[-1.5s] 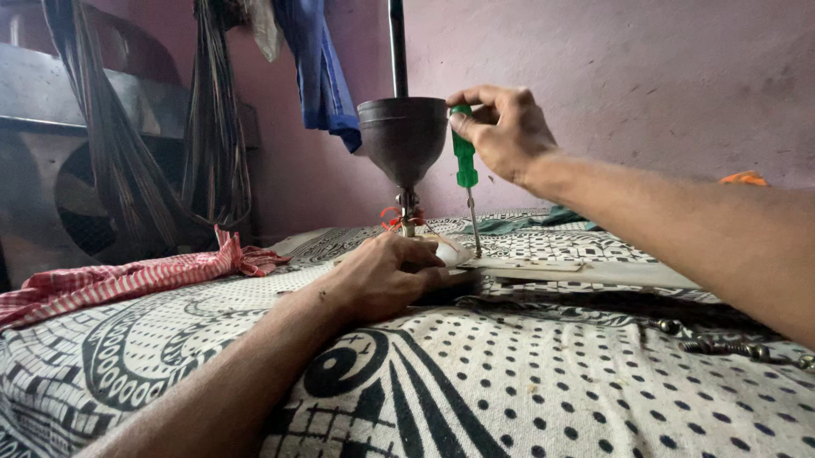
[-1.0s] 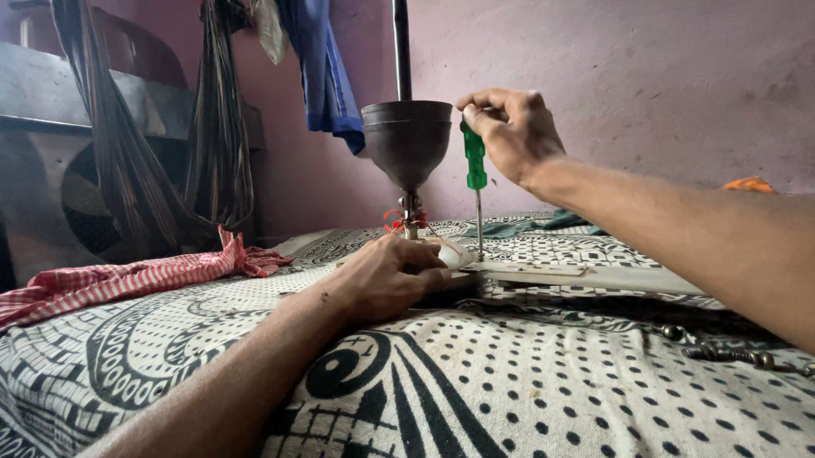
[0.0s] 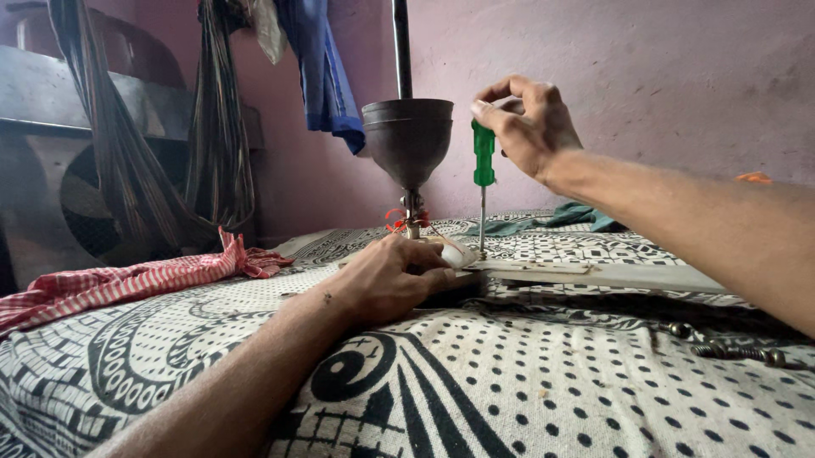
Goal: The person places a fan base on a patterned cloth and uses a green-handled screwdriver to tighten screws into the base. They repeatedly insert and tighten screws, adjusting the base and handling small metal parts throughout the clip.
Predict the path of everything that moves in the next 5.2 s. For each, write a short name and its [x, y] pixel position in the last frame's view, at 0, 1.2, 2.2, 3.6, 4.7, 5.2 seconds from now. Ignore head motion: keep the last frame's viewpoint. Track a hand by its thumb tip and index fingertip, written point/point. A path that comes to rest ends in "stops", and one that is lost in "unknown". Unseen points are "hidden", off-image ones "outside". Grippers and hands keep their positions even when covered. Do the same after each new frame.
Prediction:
left hand: [464, 279]/[459, 279] [458, 275]/[451, 276] [448, 273]/[443, 276] [450, 271]/[448, 265] [461, 276]/[455, 273] [459, 276]/[455, 273]
right hand: [480, 112]/[485, 106] [460, 110]/[454, 103] [478, 112]/[483, 105] [469, 103]/[475, 102] [475, 107]/[486, 108] [468, 120]/[482, 113]

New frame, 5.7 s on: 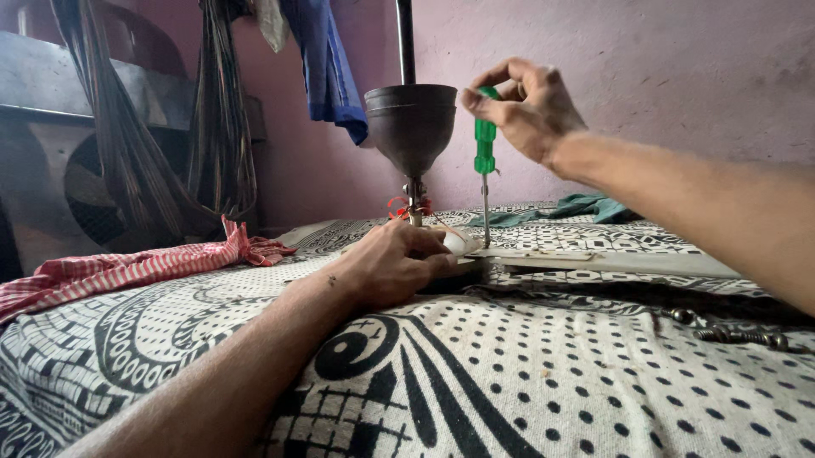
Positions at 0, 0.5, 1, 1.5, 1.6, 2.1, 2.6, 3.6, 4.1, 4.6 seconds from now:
right hand: [471, 102]/[484, 97] [479, 105]/[477, 97] [483, 108]/[482, 91] [476, 100]/[478, 90] [478, 96]/[488, 77] [465, 105]/[456, 93] [467, 102]/[470, 93] [471, 109]/[485, 94] [466, 107]/[474, 91] [464, 95]/[475, 90]

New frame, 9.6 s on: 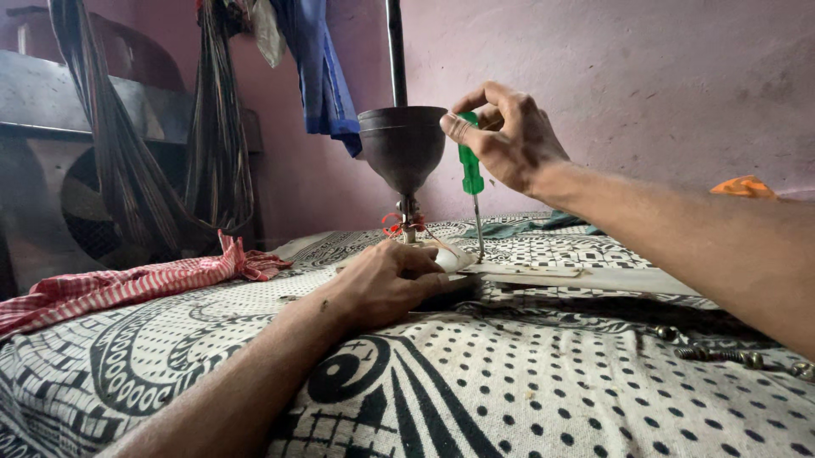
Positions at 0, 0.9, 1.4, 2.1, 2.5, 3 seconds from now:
green-handled screwdriver: [474, 184] [470, 181] [471, 181] [480, 158] [489, 175] [522, 221]
left hand: [452, 284]/[439, 288] [463, 282]/[460, 277] [458, 283]/[446, 283] stops
right hand: [453, 128]/[462, 122] [456, 125]/[462, 116] [446, 138]/[455, 114] [485, 107]/[487, 83] [505, 127]/[517, 116] [534, 208]/[537, 200]

